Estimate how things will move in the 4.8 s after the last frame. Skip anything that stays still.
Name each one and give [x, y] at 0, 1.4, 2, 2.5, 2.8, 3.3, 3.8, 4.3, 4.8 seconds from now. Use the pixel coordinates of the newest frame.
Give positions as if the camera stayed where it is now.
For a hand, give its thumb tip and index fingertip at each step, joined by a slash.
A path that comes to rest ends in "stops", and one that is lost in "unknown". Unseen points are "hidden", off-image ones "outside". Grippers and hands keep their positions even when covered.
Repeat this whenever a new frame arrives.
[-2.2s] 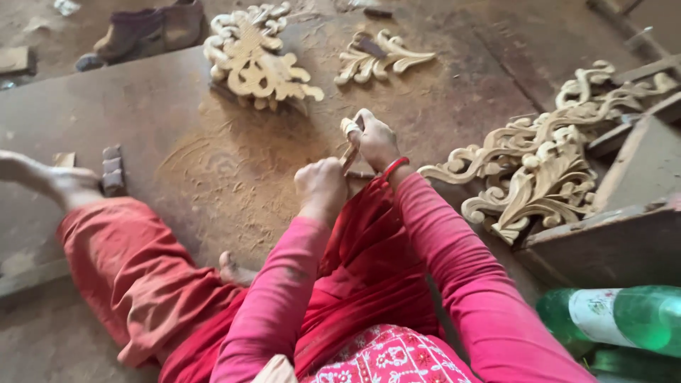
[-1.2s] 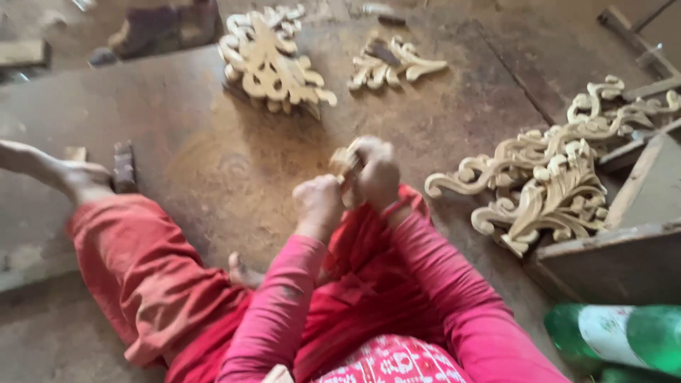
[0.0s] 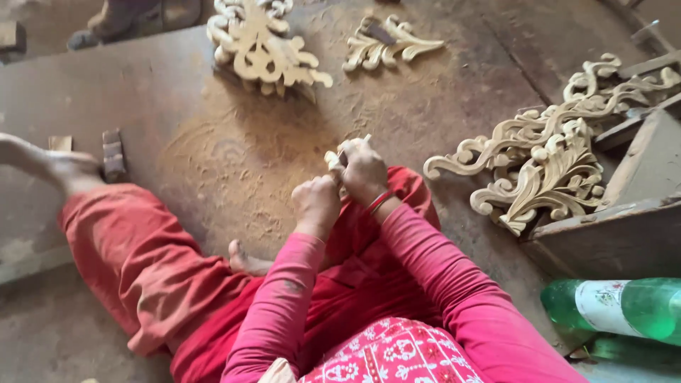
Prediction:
carved wooden ornament: [339, 181] [327, 174] [298, 185] [293, 179] [298, 185] [312, 187] [313, 184] [303, 187] [300, 172]
dark folded sandpaper: [343, 159] hidden [316, 149] hidden hidden hidden hidden [313, 174] [320, 178]
left hand: [337, 183]/[331, 188] [312, 181]/[307, 185] [284, 193]/[282, 192] [297, 179]/[296, 177] [307, 180]/[303, 177] [316, 184]/[316, 180] [313, 186]/[313, 176] [302, 193]/[305, 178] [298, 184]/[295, 169]
right hand: [335, 140]/[348, 141] [329, 131]/[339, 143] [299, 139]/[315, 140] [287, 148]/[300, 144] [293, 152]/[299, 154] [307, 163]/[318, 155] [305, 141]/[317, 145] [304, 177]/[312, 157] [328, 176]/[323, 165]

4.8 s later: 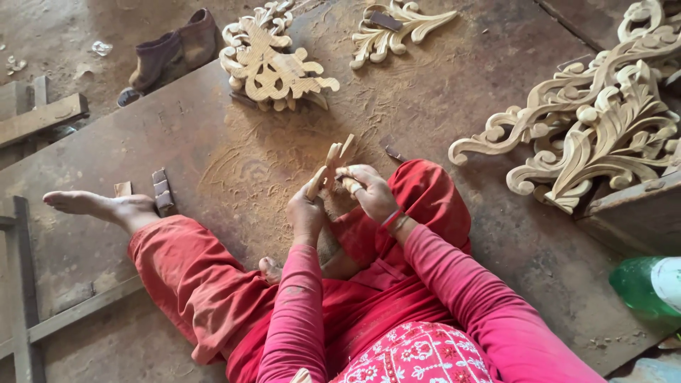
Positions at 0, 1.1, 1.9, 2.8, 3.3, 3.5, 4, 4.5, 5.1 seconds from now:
carved wooden ornament: [322, 179] [327, 182] [318, 197] [318, 192] [319, 189] [315, 192] [310, 189] [307, 199] [324, 176]
dark folded sandpaper: [340, 182] hidden hidden hidden hidden hidden hidden hidden [312, 188]
left hand: [322, 191]/[318, 176] [325, 181]/[327, 173] [319, 195]/[319, 187] [317, 195]/[313, 193] [315, 201]/[313, 194] [316, 201]/[313, 195] [307, 203]/[309, 190] [308, 204]/[307, 198] [315, 196]/[314, 197]
right hand: [349, 179]/[342, 169] [320, 173]/[316, 157] [323, 169]/[319, 176] [320, 183]/[311, 181] [324, 178]/[310, 173] [318, 173]/[311, 179] [321, 177]/[308, 167] [317, 185]/[306, 174] [323, 185]/[306, 172]

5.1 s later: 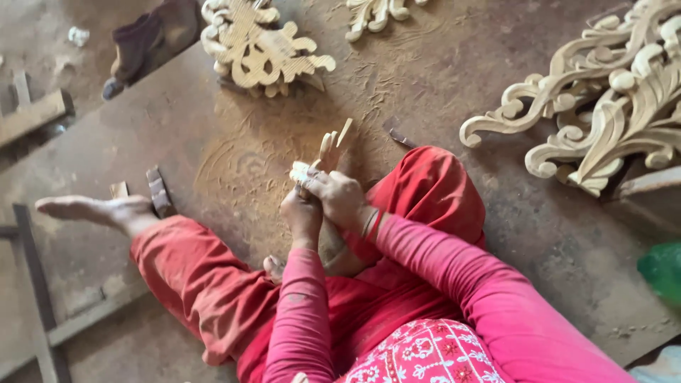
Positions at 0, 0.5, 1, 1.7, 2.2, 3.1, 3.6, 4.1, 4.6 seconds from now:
carved wooden ornament: [322, 165] [314, 178] [304, 186] [300, 182] [307, 182] [315, 170] [313, 164] [315, 175] [315, 173]
dark folded sandpaper: [309, 183] [314, 172] [316, 162] [319, 150] [321, 149] [335, 130] hidden hidden hidden
left hand: [314, 187]/[313, 188] [316, 190]/[311, 185] [301, 203]/[300, 189] [291, 202]/[292, 192] [298, 202]/[297, 189] [301, 192]/[303, 179] [301, 185]/[304, 173] [318, 172]/[317, 171] [320, 167]/[319, 164]
right hand: [320, 179]/[301, 166] [321, 179]/[308, 161] [314, 169]/[304, 154] [324, 137]/[322, 141] [321, 145]/[323, 139] [334, 132]/[339, 130] [343, 164]/[343, 158] [322, 178]/[307, 156] [318, 174]/[308, 158]

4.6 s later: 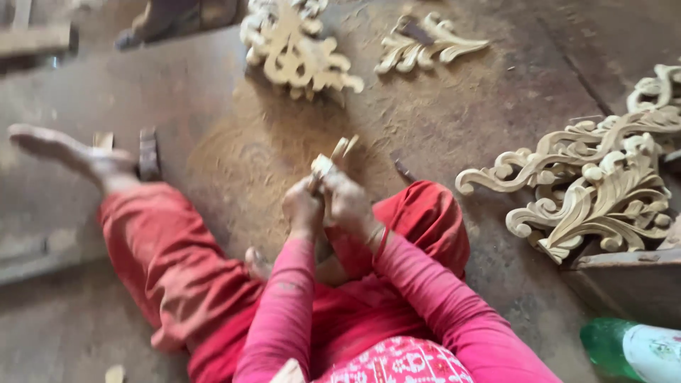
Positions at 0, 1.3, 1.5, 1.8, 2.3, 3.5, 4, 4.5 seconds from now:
carved wooden ornament: [317, 183] [323, 173] [322, 178] [328, 175] [311, 183] [315, 163] [316, 181] [316, 182]
left hand: [323, 178]/[323, 176] [326, 170]/[324, 173] [324, 172]/[323, 172] [327, 176]/[328, 168] [312, 197]/[308, 189] [308, 195]/[305, 201] [312, 194]/[311, 186] [306, 206]/[302, 189]
right hand: [326, 183]/[321, 165] [329, 174]/[315, 152] [321, 180]/[309, 157] [327, 167]/[318, 145] [325, 175]/[308, 154] [309, 181]/[294, 164] [321, 149]/[309, 146] [330, 148]/[317, 137]

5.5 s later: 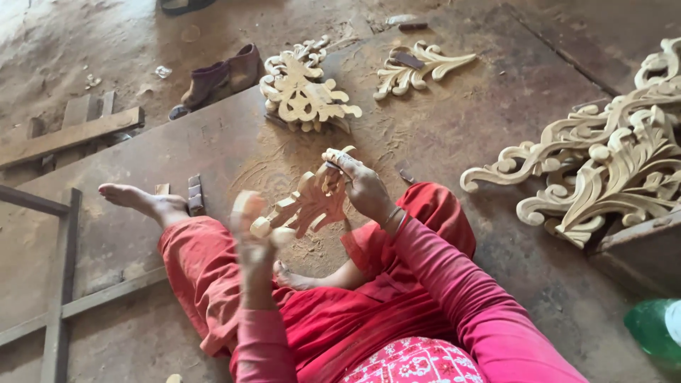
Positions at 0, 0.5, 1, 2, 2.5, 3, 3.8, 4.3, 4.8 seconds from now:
carved wooden ornament: [305, 204] [329, 192] [342, 196] [348, 185] [330, 188] [326, 190] [322, 186] [321, 183] [313, 190]
dark folded sandpaper: [333, 165] hidden hidden [375, 146] [370, 153] [350, 161] [342, 152] [338, 140] [330, 153]
left hand: [282, 219]/[262, 192] [318, 211]/[320, 193] [326, 219]/[329, 202] [333, 208]/[333, 189] [327, 197]/[310, 175] [325, 193]/[319, 181] [319, 188]/[314, 177] [312, 190]/[309, 177] [307, 194]/[305, 180]
right hand: [345, 175]/[328, 154] [356, 167]/[342, 146] [377, 166]/[368, 150] [381, 147]/[378, 130] [361, 147]/[364, 148] [344, 162]/[350, 160] [334, 156]/[339, 152] stops

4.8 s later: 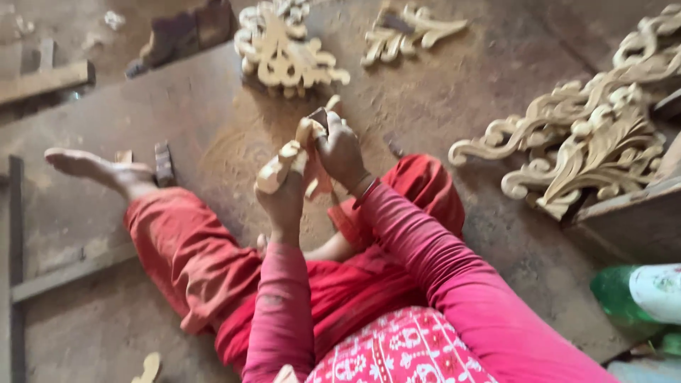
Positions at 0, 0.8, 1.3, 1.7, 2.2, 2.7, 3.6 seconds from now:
carved wooden ornament: [302, 160] [301, 158] [301, 158] [304, 159] [314, 154] [313, 163] [328, 162]
dark folded sandpaper: [318, 120] [327, 143] [322, 125] [325, 123] [330, 113] [333, 111] [347, 114]
left hand: [296, 164]/[294, 149] [295, 163]/[292, 147] [297, 165]/[294, 149] [302, 169]/[298, 154] [307, 164]/[302, 150] [310, 168]/[306, 153] [325, 168]/[317, 156]
right hand: [319, 120]/[327, 115] [327, 135]/[326, 138] [321, 118]/[326, 108] [321, 118]/[327, 108] [331, 113]/[337, 115] [334, 110]/[340, 117] [350, 103]/[348, 115]

